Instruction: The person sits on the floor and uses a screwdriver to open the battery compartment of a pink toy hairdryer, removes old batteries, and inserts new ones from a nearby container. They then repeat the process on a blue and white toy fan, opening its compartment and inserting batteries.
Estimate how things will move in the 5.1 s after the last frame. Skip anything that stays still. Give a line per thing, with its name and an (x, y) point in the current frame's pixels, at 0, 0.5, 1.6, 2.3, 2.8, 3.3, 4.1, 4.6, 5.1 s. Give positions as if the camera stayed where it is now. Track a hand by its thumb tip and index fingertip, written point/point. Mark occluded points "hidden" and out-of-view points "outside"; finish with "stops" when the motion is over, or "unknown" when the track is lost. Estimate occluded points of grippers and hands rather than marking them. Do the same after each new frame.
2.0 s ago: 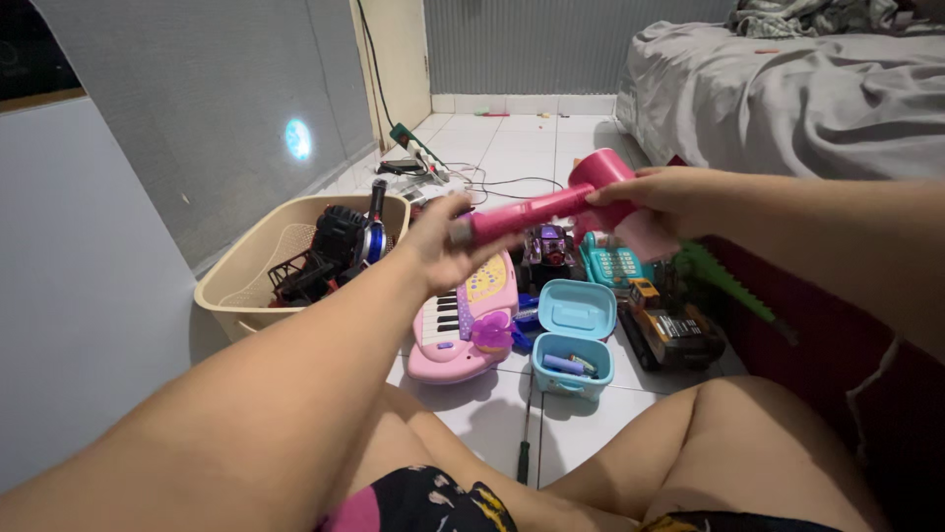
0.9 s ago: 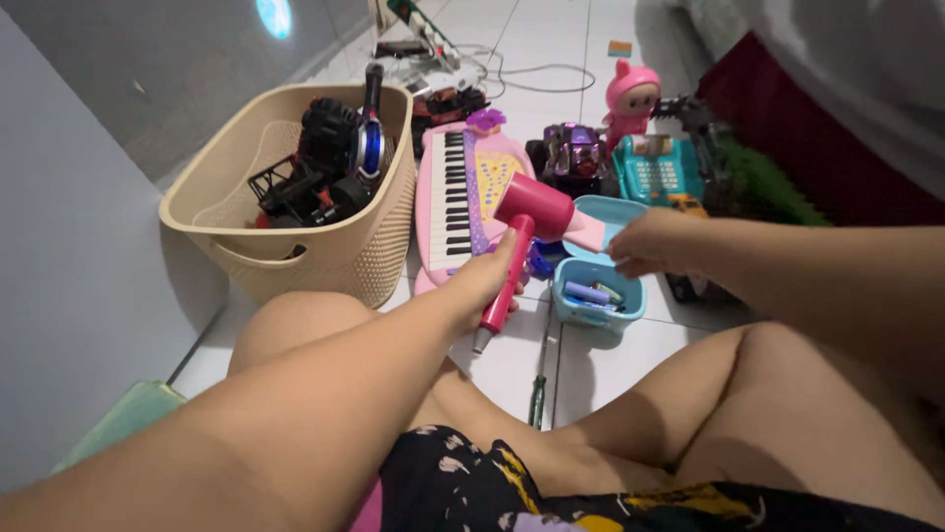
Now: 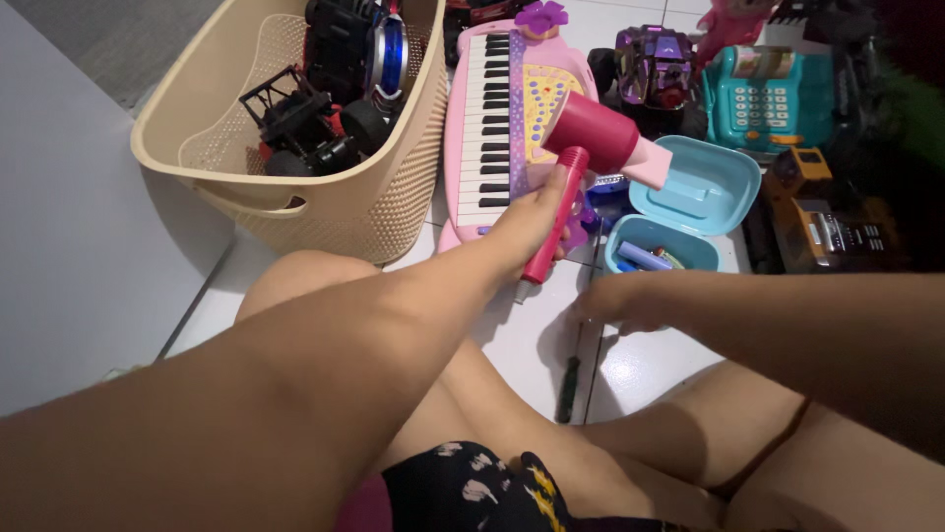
pink toy hairdryer: (570, 170) (547, 135) outside (424, 21) (426, 38) (430, 44) (453, 49) (446, 43) (480, 54)
green-handled screwdriver: (574, 352) (580, 354) (750, 209) (755, 281) (771, 345) (790, 351) (783, 341) (844, 368) (824, 326)
left hand: (557, 169)/(574, 206) (531, 134)/(549, 184) outside (457, 49)/(455, 50) (466, 66)/(448, 59) (472, 70)/(454, 66) (487, 90)/(464, 71) (483, 71)/(471, 67) (514, 104)/(482, 62)
right hand: (580, 317)/(583, 315) (578, 281)/(572, 294) (626, 98)/(610, 71) (599, 162)/(601, 162) (593, 195)/(594, 191) (600, 195)/(601, 191) (609, 209)/(612, 192) (624, 204)/(629, 200) (643, 195)/(651, 178)

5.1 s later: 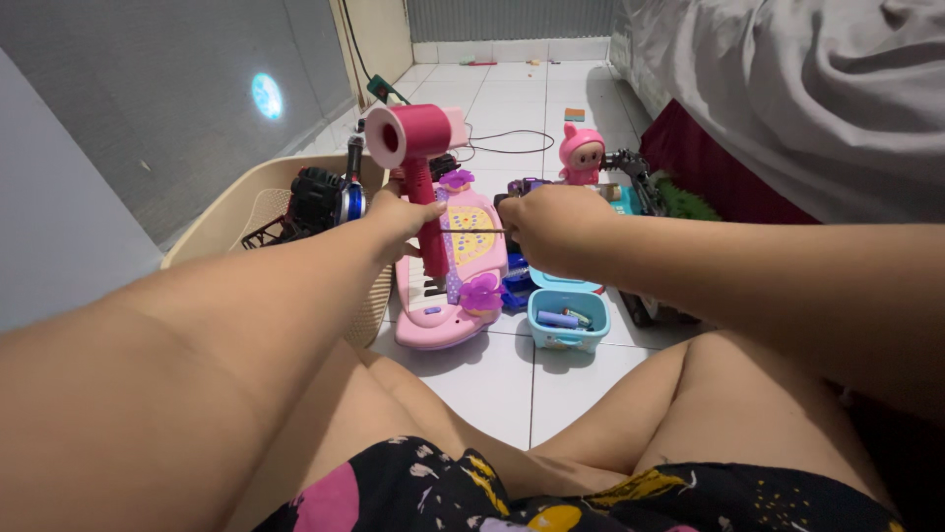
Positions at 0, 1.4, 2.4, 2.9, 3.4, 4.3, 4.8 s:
pink toy hairdryer: (419, 182) (427, 190) (444, 192) (446, 190) (446, 190) (445, 181) (449, 173)
green-handled screwdriver: (555, 239) (559, 209) (569, 224) (567, 237) (575, 217) (564, 236) (562, 226)
left hand: (444, 206)/(422, 187) (454, 199)/(449, 201) (468, 217)/(448, 200) (471, 212)/(453, 201) (468, 214)/(450, 204) (470, 204)/(442, 185) (474, 199)/(451, 177)
right hand: (518, 237)/(523, 229) (522, 222)/(533, 211) (518, 236)/(532, 234) (511, 241)/(524, 254) (511, 237)/(515, 233) (501, 231)/(515, 235) (499, 240)/(514, 228)

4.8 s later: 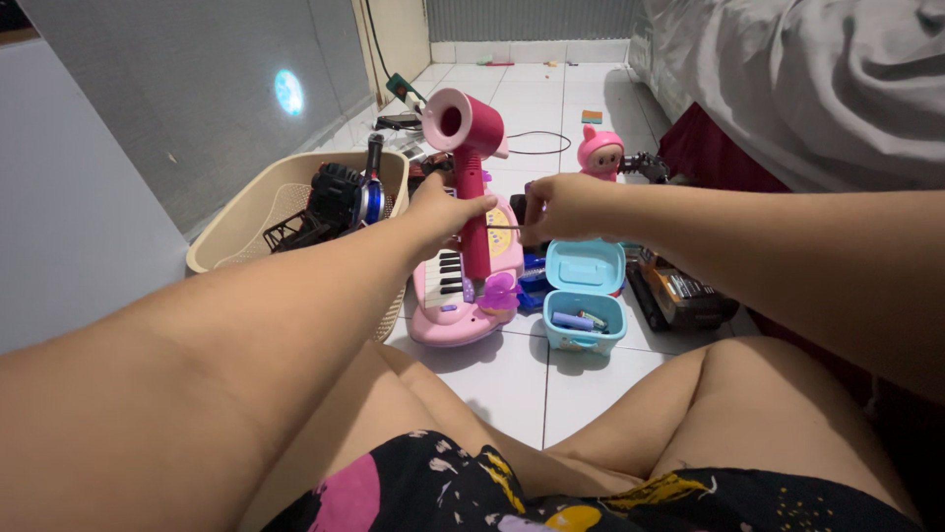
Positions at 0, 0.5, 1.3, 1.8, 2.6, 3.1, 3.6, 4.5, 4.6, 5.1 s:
left hand: (494, 202)/(471, 180) (495, 199)/(471, 175) (495, 197)/(471, 174) (498, 197)/(475, 179) (499, 205)/(475, 186) (496, 196)/(473, 173) (497, 193)/(477, 176) (502, 197)/(481, 181) (502, 198)/(481, 179) (498, 179)/(474, 167)
right hand: (518, 243)/(533, 232) (521, 241)/(532, 227) (518, 224)/(526, 237) (507, 229)/(520, 239) (515, 237)/(531, 232) (506, 220)/(513, 236) (505, 219)/(513, 232) (508, 225)/(522, 229) (508, 225)/(520, 226) (504, 212)/(518, 234)

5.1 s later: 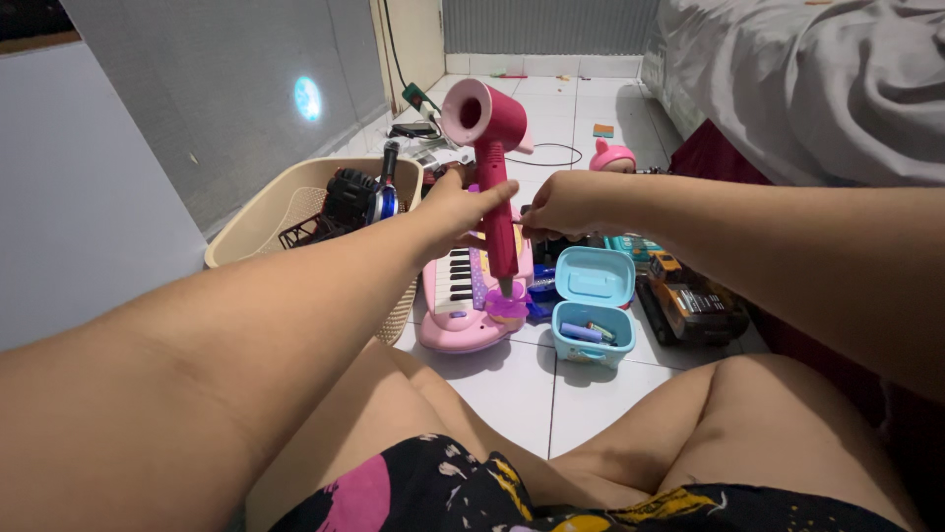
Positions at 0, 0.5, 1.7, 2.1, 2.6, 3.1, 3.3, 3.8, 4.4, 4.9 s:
pink toy hairdryer: (490, 168) (488, 173) (480, 185) (480, 187) (481, 189) (481, 201) (475, 202) (461, 224) (480, 234) (540, 219)
green-handled screwdriver: (588, 228) (586, 228) (608, 285) (611, 280) (606, 274) (619, 295) (635, 299) (613, 308) (618, 324) (605, 354)
pink battery cover: hidden hidden (509, 249) (510, 251) (511, 249) (522, 238) (537, 237) (530, 238) (559, 242) (601, 266)
blue AA battery: hidden hidden hidden hidden hidden hidden (506, 253) (470, 260) (495, 281) (551, 270)
blue AA battery: hidden hidden hidden hidden hidden hidden (496, 258) (460, 261) (484, 284) (542, 271)
left hand: (514, 187)/(489, 174) (510, 185)/(488, 180) (496, 180)/(497, 194) (495, 181)/(499, 197) (496, 183)/(501, 205) (488, 190)/(498, 216) (479, 193)/(492, 212) (467, 209)/(480, 225) (496, 230)/(495, 240) (560, 216)/(556, 230)
right hand: (518, 220)/(531, 242) (519, 222)/(527, 228) (510, 248)/(510, 221) (508, 250)/(506, 220) (503, 237)/(512, 216) (538, 226)/(543, 225) (548, 224)/(564, 221) (546, 233)/(548, 230) (570, 258)/(556, 250) (605, 283)/(604, 275)

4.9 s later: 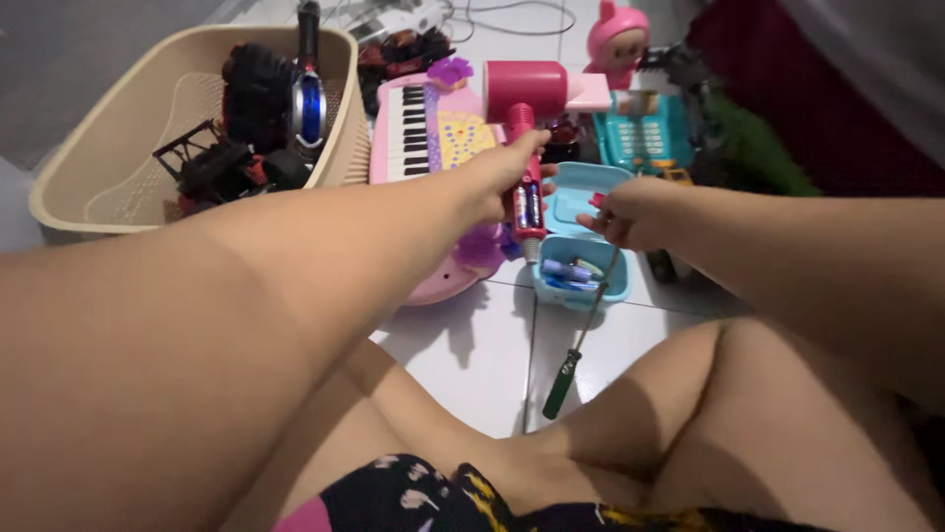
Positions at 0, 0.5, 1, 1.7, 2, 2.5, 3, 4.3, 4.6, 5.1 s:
pink toy hairdryer: (523, 137) (509, 152) (416, 123) (409, 177) (416, 162) (448, 112) (471, 49) (475, 64) (493, 57) (480, 83)
green-handled screwdriver: (594, 307) (567, 299) (514, 303) (449, 391) stops
pink battery cover: (598, 201) (594, 217) (591, 233) stops
blue AA battery: (534, 205) (522, 217) (442, 194) (424, 248) (434, 235) (467, 200) (528, 151) (554, 177) (570, 187) (572, 180)
blue AA battery: (523, 207) (511, 219) (434, 198) (416, 249) (424, 236) (454, 199) (507, 154) (535, 174) (543, 177) (539, 180)
left hand: (549, 134)/(543, 151) (531, 145)/(529, 162) (435, 119)/(439, 134) (427, 176)/(426, 188) (433, 156)/(438, 173) (467, 98)/(474, 123) (490, 26)/(503, 63) (498, 43)/(517, 86) (523, 35)/(534, 70) (506, 55)/(511, 95)
right hand: (599, 219)/(598, 207) (569, 205)/(561, 212) (476, 210)/(499, 224) (468, 204)/(464, 210) (486, 205)/(482, 212) (512, 167)/(516, 177) (550, 90)/(533, 133) (555, 154)/(554, 170) (550, 147)/(552, 172) (561, 143)/(553, 162)

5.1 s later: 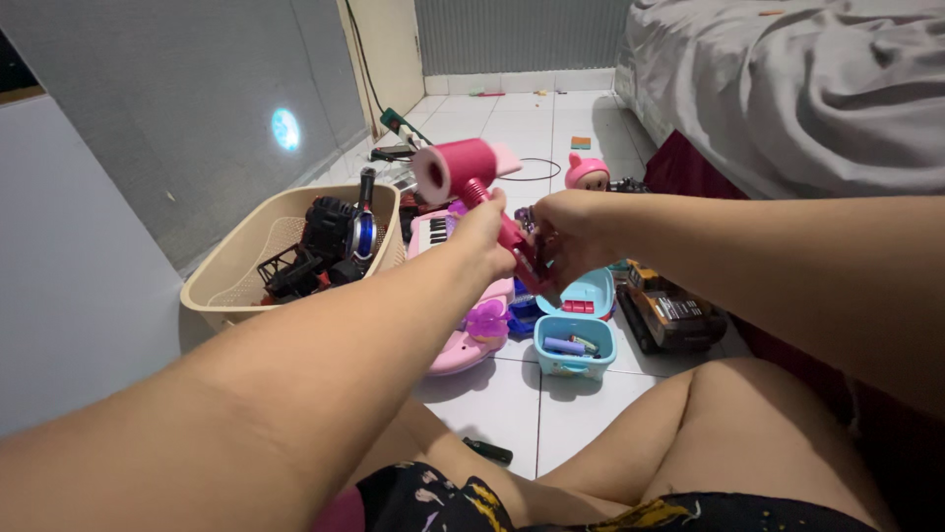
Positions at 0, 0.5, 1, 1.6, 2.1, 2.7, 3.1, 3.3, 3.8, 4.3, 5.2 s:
pink toy hairdryer: (481, 202) (469, 209) (459, 232) (467, 229) (470, 219) (500, 209) (480, 223) (470, 226) (466, 231) (459, 244) (547, 184)
blue AA battery: (537, 251) (571, 264) (600, 275) (585, 346) stops
blue AA battery: (527, 263) (527, 256) (509, 279) (509, 276) (540, 261) (538, 243) (535, 228) (534, 221) (613, 221) (625, 282) hidden
left hand: (496, 185)/(503, 209) (480, 192)/(492, 207) (471, 214)/(477, 221) (474, 208)/(486, 232) (482, 203)/(492, 225) (528, 201)/(519, 214) (503, 203)/(502, 222) (491, 198)/(497, 219) (487, 213)/(487, 217) (479, 227)/(484, 243) (565, 222)/(556, 223)
right hand: (532, 232)/(528, 244) (533, 207)/(528, 215) (613, 245)/(597, 251) (558, 250)/(538, 257) (536, 243)/(531, 248) (552, 243)/(556, 255) (549, 223)/(543, 234) (543, 231)/(542, 223) (632, 196)/(595, 209) (654, 256)/(616, 274) (585, 238)/(565, 237)

